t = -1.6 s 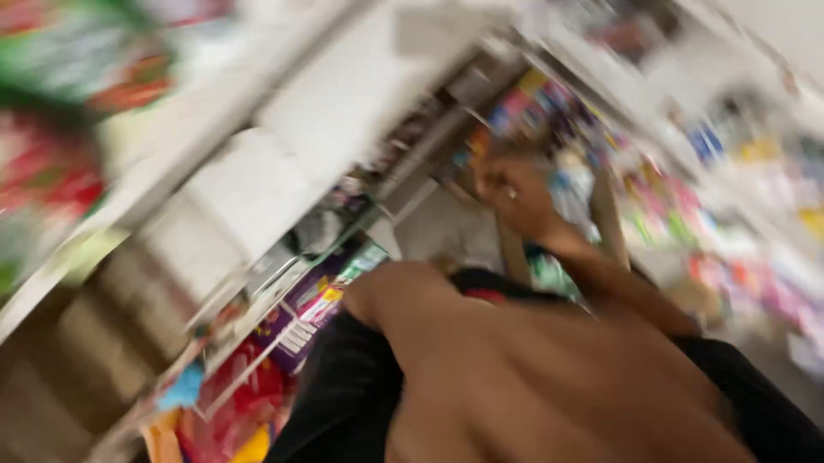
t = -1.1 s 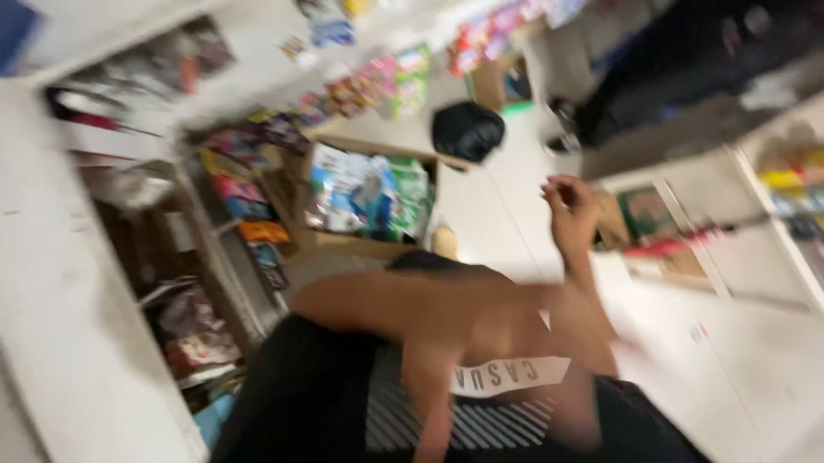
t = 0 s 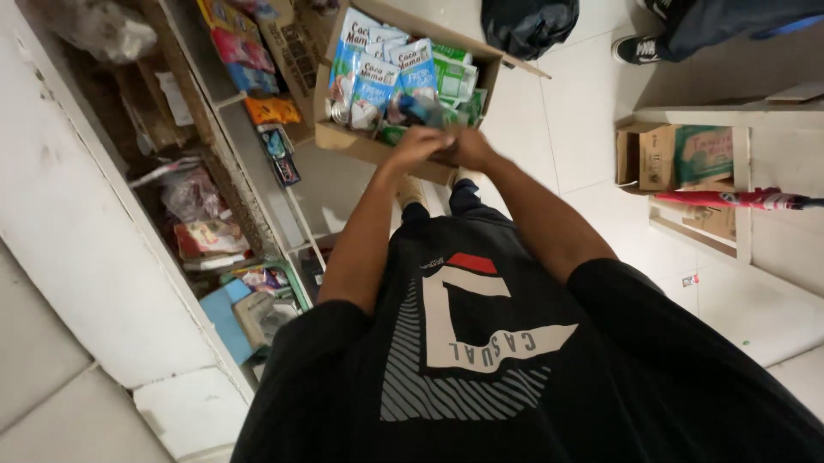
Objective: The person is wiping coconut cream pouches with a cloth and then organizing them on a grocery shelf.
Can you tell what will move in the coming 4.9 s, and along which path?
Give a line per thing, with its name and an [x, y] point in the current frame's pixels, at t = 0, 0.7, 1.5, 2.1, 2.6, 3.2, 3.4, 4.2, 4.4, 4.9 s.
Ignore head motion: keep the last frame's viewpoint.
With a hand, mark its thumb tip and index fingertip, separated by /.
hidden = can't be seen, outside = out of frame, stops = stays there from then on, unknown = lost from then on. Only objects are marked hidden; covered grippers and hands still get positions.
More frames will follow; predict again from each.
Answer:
blue and white Coco Mama pouch: [360, 80] [360, 80] [387, 62] [387, 48] [374, 69] [493, 34] [501, 49] [532, 55] [501, 35] [497, 34]
blue, teal and grey cloth: [417, 112] [536, 198] [539, 167] [564, 203] [539, 204] [554, 69] [567, 65] [569, 23] [486, 81] [492, 99]
left hand: [450, 142]/[449, 141] [414, 95]/[406, 93] [365, 55]/[366, 64] [381, 60]/[355, 57] [355, 71]/[351, 69] [424, 71]/[438, 56] [425, 74]/[430, 73] [422, 85]/[470, 104] outside/[462, 48] [417, 35]/[471, 47]
right hand: [436, 158]/[445, 150] [528, 198]/[537, 199] [524, 160]/[532, 165] [544, 195]/[555, 199] [521, 190]/[530, 189] [513, 55]/[521, 31] [495, 61]/[525, 23] [451, 121]/[527, 89] [433, 165]/[457, 74] [437, 145]/[472, 79]

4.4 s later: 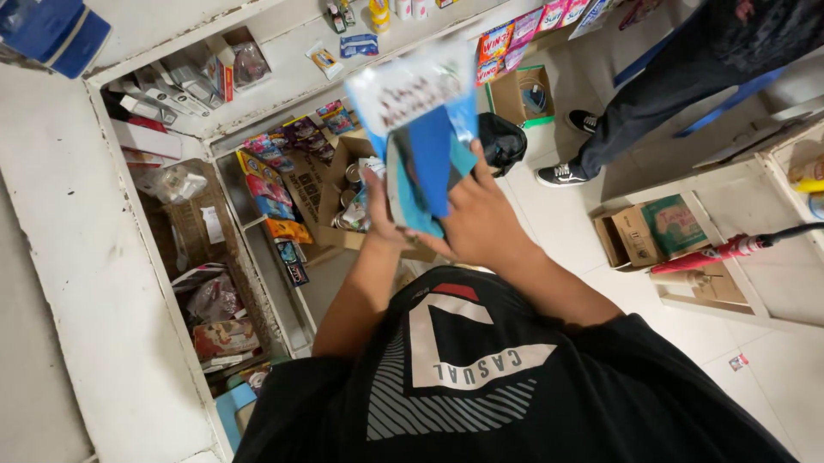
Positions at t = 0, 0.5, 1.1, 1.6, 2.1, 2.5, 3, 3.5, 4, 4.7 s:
blue and white Coco Mama pouch: [418, 135] [438, 151] [443, 164] [448, 169] [450, 168] [438, 160] [443, 164] [431, 166] [429, 167] [445, 166]
blue, teal and grey cloth: [427, 167] [434, 177] [434, 90] [454, 130] [458, 115] [464, 121] [464, 137] [460, 141] [457, 153] [432, 182]
left hand: [348, 141]/[414, 155] [396, 164]/[432, 167] [411, 168]/[454, 172] [415, 165]/[452, 191] [405, 167]/[448, 194] [375, 153]/[441, 163] [383, 170]/[446, 194] [374, 168]/[433, 185] [384, 169]/[438, 164] [405, 172]/[430, 167]
right hand: [410, 230]/[416, 173] [410, 216]/[428, 176] [439, 168]/[441, 144] [436, 178]/[446, 115] [441, 167]/[455, 102] [448, 159]/[465, 100] [452, 151]/[452, 104] [471, 143]/[443, 106] [462, 160]/[450, 120] [405, 226]/[393, 176]

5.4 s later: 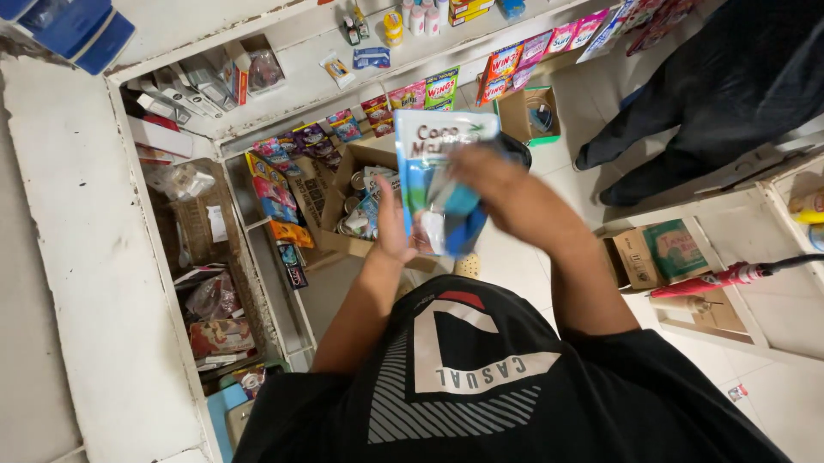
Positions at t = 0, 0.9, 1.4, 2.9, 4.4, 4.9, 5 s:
blue and white Coco Mama pouch: [440, 177] [448, 173] [434, 173] [434, 179] [457, 194] [471, 210] [478, 192]
blue, teal and grey cloth: [463, 206] [451, 205] [447, 204] [446, 179] [441, 183] [445, 186] [428, 220]
left hand: [369, 178]/[434, 187] [376, 175]/[427, 171] [369, 177]/[423, 166] [375, 175]/[424, 157] [381, 189]/[449, 178] [381, 172]/[448, 163] [381, 176]/[439, 184]
right hand: [483, 192]/[451, 168] [469, 219]/[431, 196] [463, 207]/[434, 192] [449, 190]/[448, 150] [448, 191]/[444, 142] [454, 193]/[480, 177] [443, 248]/[467, 232]

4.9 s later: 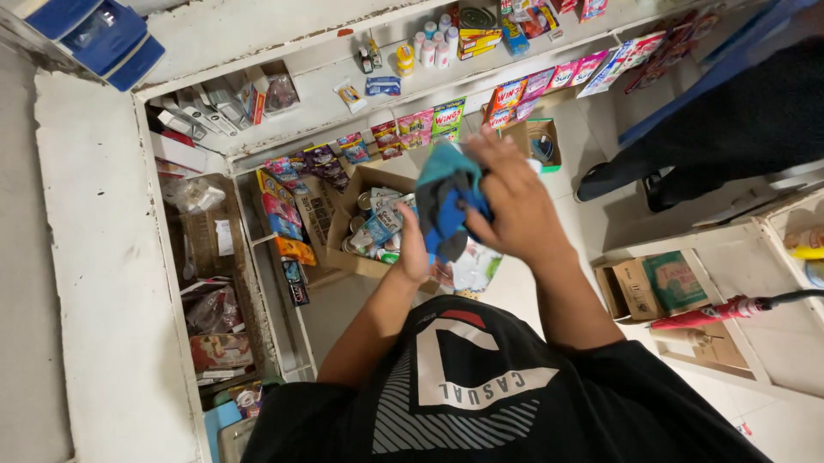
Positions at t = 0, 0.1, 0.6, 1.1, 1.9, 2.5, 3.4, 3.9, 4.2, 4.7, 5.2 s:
blue and white Coco Mama pouch: [474, 225] [481, 208] [463, 198] [444, 190] [456, 227] [478, 239] [493, 191] [491, 185] [519, 174] [536, 157] [550, 158]
blue, teal and grey cloth: [449, 199] [433, 231] [414, 219] [423, 227] [458, 223] [463, 259] [527, 223] [567, 204] [591, 192] [631, 178] [629, 191]
left hand: [388, 186]/[452, 180] [388, 190]/[444, 199] [384, 190]/[431, 210] [382, 192]/[429, 182] [397, 220]/[434, 206] [420, 216]/[475, 228] [447, 191]/[479, 176] [444, 198]/[491, 183] [485, 186]/[518, 176] [502, 171]/[543, 173] [521, 166]/[543, 164]
right hand: [458, 206]/[483, 191] [447, 257]/[470, 243] [419, 261]/[448, 251] [426, 266]/[448, 251] [438, 253]/[452, 220] [441, 305]/[463, 278] [537, 242]/[543, 240] [594, 241]/[582, 225] [600, 226]/[602, 206] [643, 209]/[631, 200] [628, 223]/[625, 212]

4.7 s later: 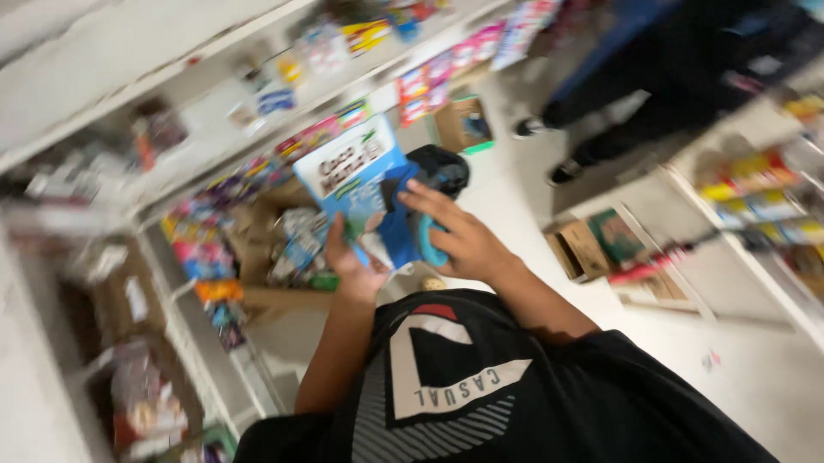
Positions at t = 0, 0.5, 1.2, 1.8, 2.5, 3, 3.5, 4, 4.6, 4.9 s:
blue and white Coco Mama pouch: [358, 193] [382, 187] [408, 224] [398, 234] [410, 252] [416, 250] [429, 224] [413, 238] [372, 212] [406, 249]
blue, teal and grey cloth: [411, 219] [420, 230] [403, 248] [393, 258] [388, 233] [399, 233] [389, 236] [367, 230] [357, 239] [368, 216]
left hand: [325, 214]/[369, 208] [352, 202]/[378, 193] [379, 219]/[406, 217] [374, 219]/[410, 232] [353, 219]/[407, 270] [375, 220]/[407, 222] [372, 207]/[413, 211] [347, 210]/[386, 203] [312, 204]/[359, 197] [350, 211]/[390, 204]
right hand: [421, 253]/[424, 238] [417, 267]/[426, 248] [388, 284]/[406, 260] [384, 267]/[414, 239] [366, 247]/[392, 220] [403, 233]/[415, 232] [379, 219]/[379, 189] [382, 230]/[372, 211] [361, 253]/[356, 248] [380, 220]/[373, 212]

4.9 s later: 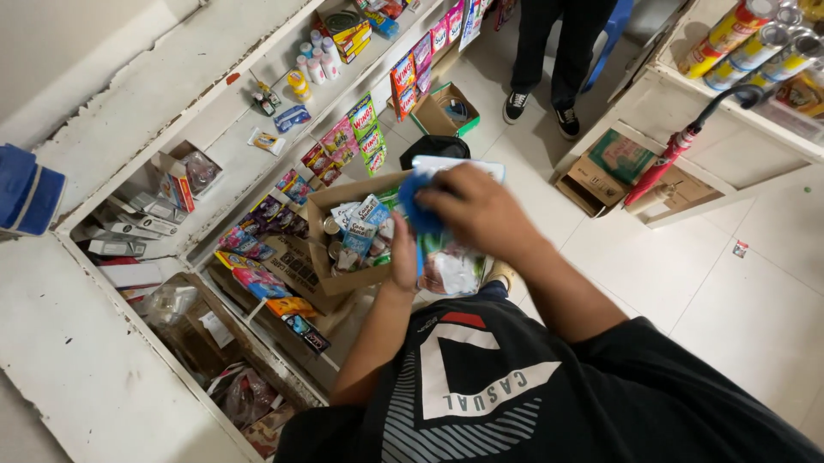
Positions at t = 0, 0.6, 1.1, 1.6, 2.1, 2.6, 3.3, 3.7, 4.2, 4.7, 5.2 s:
blue and white Coco Mama pouch: [455, 229] [392, 199] [372, 203] [355, 191] [362, 199] [400, 188] [434, 197] [376, 185] [371, 197] [395, 212] [362, 196]
blue, teal and grey cloth: [421, 202] [392, 236] [372, 232] [383, 204] [387, 213] [418, 175] [396, 177] [439, 185] [403, 180] [381, 201] [390, 231]
left hand: [391, 206]/[426, 190] [324, 218]/[376, 186] [314, 219]/[336, 198] [304, 214]/[338, 182] [308, 207]/[330, 180] [339, 189]/[391, 188] [373, 186]/[414, 178] [354, 211]/[355, 177] [373, 184]/[322, 168] [348, 205]/[394, 164] [331, 174]/[361, 137]
right hand: [435, 202]/[424, 197] [398, 264]/[385, 258] [397, 254]/[390, 240] [409, 219]/[397, 205] [412, 227]/[401, 209] [440, 185]/[430, 164] [417, 209]/[399, 188] [417, 211]/[412, 203] [409, 232]/[398, 192] [406, 248]/[373, 212] [428, 258]/[403, 254]

